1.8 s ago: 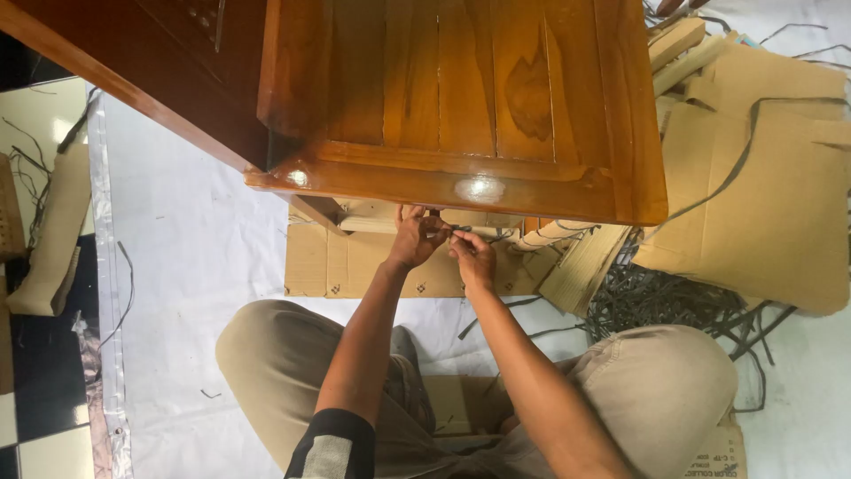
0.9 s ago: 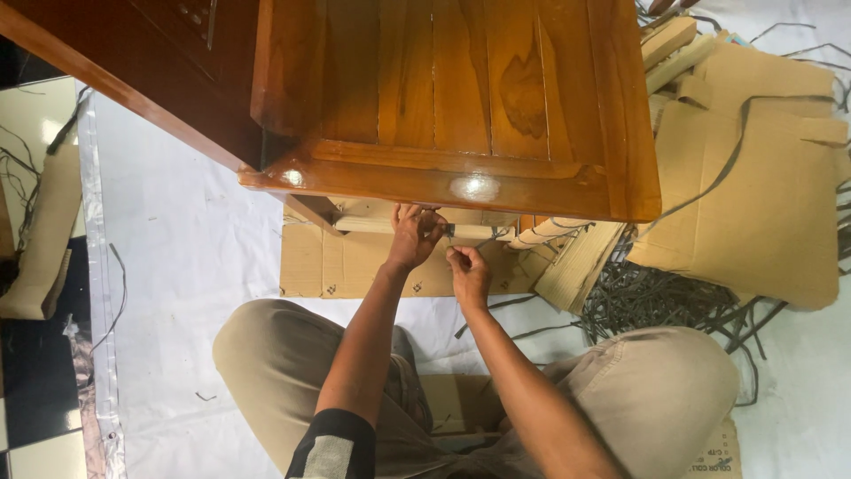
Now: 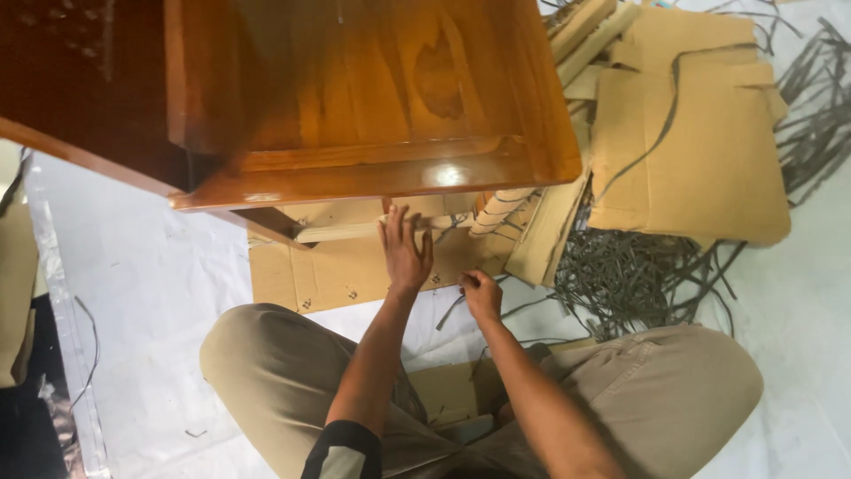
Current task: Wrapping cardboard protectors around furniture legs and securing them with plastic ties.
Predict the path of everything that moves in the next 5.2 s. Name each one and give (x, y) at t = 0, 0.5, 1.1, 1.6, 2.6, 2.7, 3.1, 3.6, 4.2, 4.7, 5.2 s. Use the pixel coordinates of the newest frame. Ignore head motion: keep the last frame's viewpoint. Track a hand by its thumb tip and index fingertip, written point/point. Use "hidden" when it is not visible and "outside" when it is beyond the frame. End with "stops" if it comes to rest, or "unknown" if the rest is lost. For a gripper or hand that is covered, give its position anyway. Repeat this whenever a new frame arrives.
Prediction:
black plastic tie: hidden hidden hidden hidden (573, 280) (569, 281) (532, 269) (499, 284) (451, 277) (413, 268) (377, 272)
left hand: (427, 235)/(421, 217) (504, 310)/(499, 310) (501, 315)/(500, 315) (506, 309)/(506, 307) (501, 308)/(503, 305) (502, 307)/(504, 304) (510, 287)/(507, 287) (498, 288)/(495, 275) (448, 265)/(448, 266) (416, 268)/(414, 270) (376, 267)/(375, 270)
right hand: (460, 277)/(461, 275) (536, 291)/(537, 288) (551, 300)/(549, 293) (543, 299)/(541, 292) (569, 279)/(577, 275) (564, 278)/(573, 275) (522, 285)/(524, 281) (491, 298)/(493, 294) (450, 300)/(453, 295) (417, 285)/(419, 284) (384, 282)/(385, 284)

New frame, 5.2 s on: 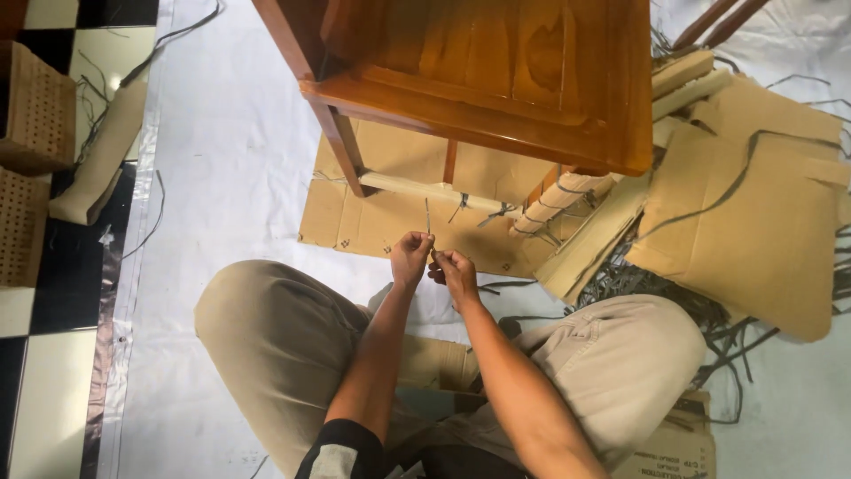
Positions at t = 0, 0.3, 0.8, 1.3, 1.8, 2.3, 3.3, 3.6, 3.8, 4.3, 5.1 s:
black plastic tie: (431, 242) (431, 233) (423, 233) (417, 245) (421, 241) (421, 212) (431, 182) (433, 183) (435, 181) (433, 183) (430, 193)
left hand: (432, 238)/(429, 240) (424, 200)/(421, 198) (422, 192)/(423, 186) (429, 189)/(426, 191) stops
right hand: (435, 253)/(434, 256) (437, 248)/(438, 250) (427, 211)/(427, 207) (426, 212)/(430, 211) (424, 208)/(428, 205) (419, 214)/(417, 215) (438, 172)/(436, 177) (438, 170)/(434, 176) (442, 167)/(438, 176) (465, 176)/(474, 168) (422, 214)/(433, 200)

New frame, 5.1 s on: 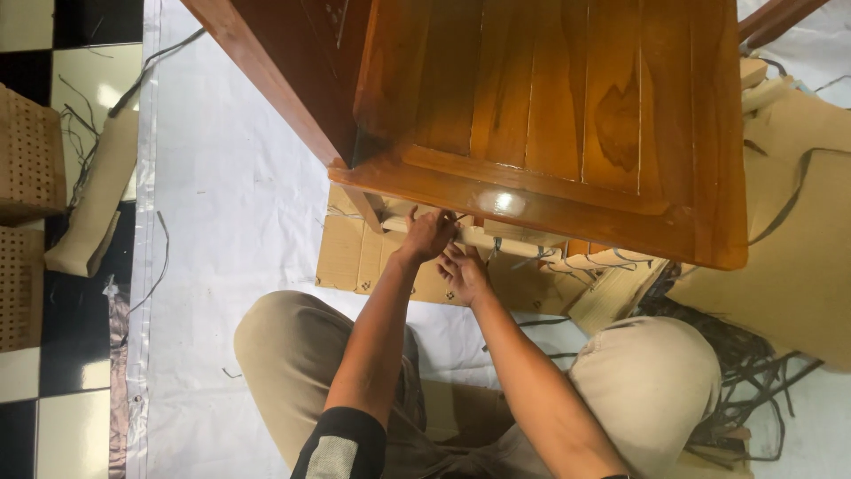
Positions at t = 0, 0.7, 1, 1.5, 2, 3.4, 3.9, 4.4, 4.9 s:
black plastic tie: (455, 229) (453, 241) (451, 242) (449, 248) (450, 233) stops
right hand: (448, 253)/(457, 236) (446, 258)/(448, 253) (450, 257)/(448, 255) (445, 253)/(443, 249) (450, 242)/(446, 239) (457, 237)/(458, 232) (458, 239)/(460, 233) (460, 247)/(462, 243) (461, 255)/(462, 253)

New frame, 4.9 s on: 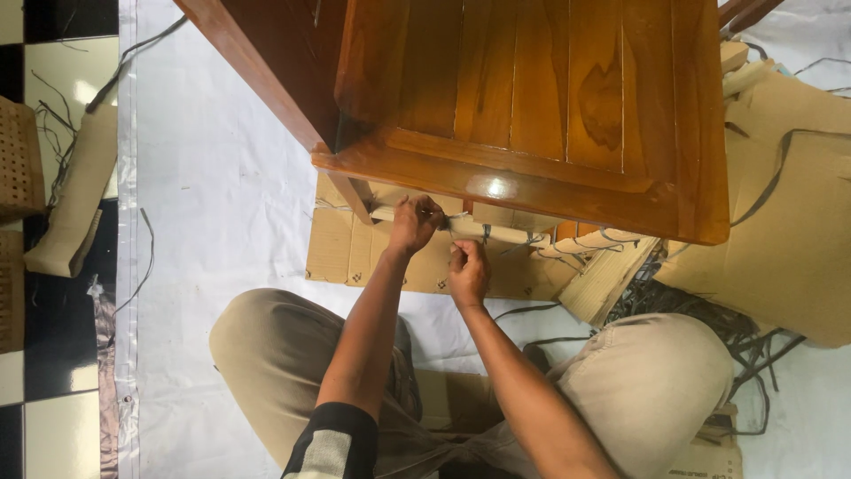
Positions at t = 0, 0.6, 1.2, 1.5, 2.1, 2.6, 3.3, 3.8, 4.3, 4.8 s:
black plastic tie: hidden hidden hidden hidden hidden hidden hidden hidden (619, 327) (553, 316)
left hand: (443, 219)/(441, 222) (441, 211)/(440, 211) (439, 208)/(445, 201) (437, 209)/(442, 198) (435, 250)/(435, 243) (478, 296)/(476, 294) (528, 320)/(529, 318) (519, 320)/(520, 320) (522, 320)/(523, 318) (546, 308)/(545, 302)
right hand: (453, 247)/(454, 244) (451, 251)/(449, 249) (451, 249)/(455, 247) (453, 252)/(460, 243) (459, 289)/(463, 287) (485, 304)/(486, 300) (575, 329)/(572, 325) (630, 330)/(627, 319) (620, 327)/(625, 322) (540, 316)/(546, 313)

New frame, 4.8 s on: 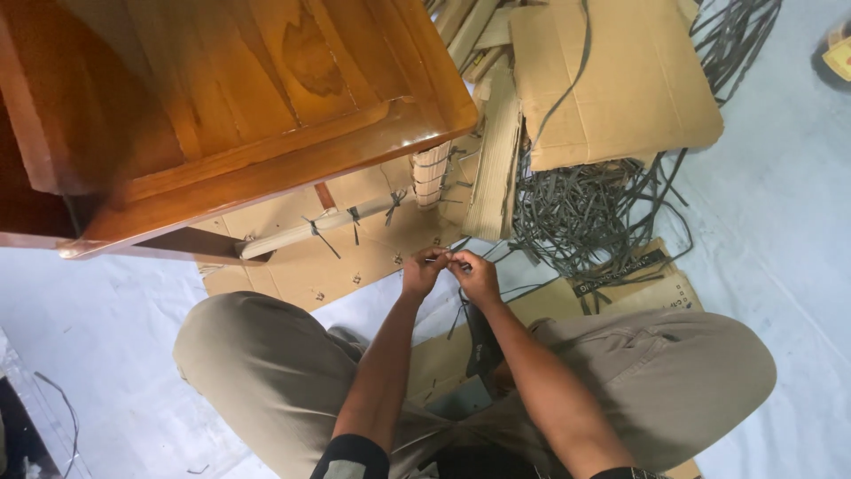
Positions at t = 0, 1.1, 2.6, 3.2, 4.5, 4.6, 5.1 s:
black plastic tie: (459, 259) (331, 281) hidden hidden (325, 270) (327, 271) (334, 271)
varnished wooden chair: (237, 82) (237, 82) (257, 54) (268, 49) (286, 49) stops
left hand: (451, 254)/(449, 250) (310, 268)/(316, 272) (238, 221)/(227, 217) (254, 233)/(232, 227) (318, 240)/(315, 240) (322, 241)/(314, 239) (319, 229)/(315, 231)
right hand: (446, 265)/(449, 260) (339, 287)/(345, 292) (423, 193)/(433, 186) (424, 190)/(425, 183) (313, 246)/(318, 253) (314, 244)/(318, 251) (307, 252)/(314, 245)

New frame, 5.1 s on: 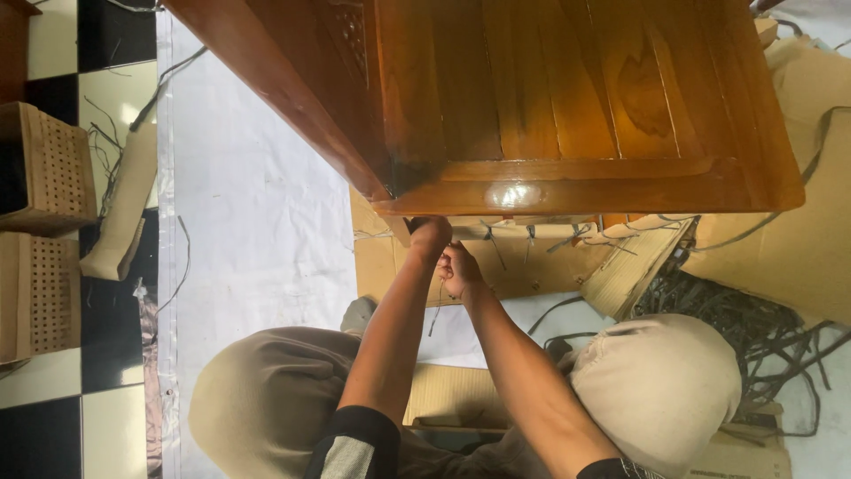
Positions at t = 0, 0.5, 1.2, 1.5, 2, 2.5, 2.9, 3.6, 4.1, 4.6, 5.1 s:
black plastic tie: (443, 271) (448, 269) (450, 227) (444, 217) (445, 215) (450, 223) (449, 224) (448, 222) (449, 223) (446, 232) (445, 237)
right hand: (437, 247)/(446, 243) (439, 244)/(439, 249) (453, 225)/(449, 231) (445, 204)/(443, 211) (446, 205)/(443, 205) (460, 220)/(452, 231) (465, 221)/(456, 218) (442, 232)/(441, 220) (446, 240)/(440, 234) (443, 239)/(445, 232) (445, 250)/(445, 242)

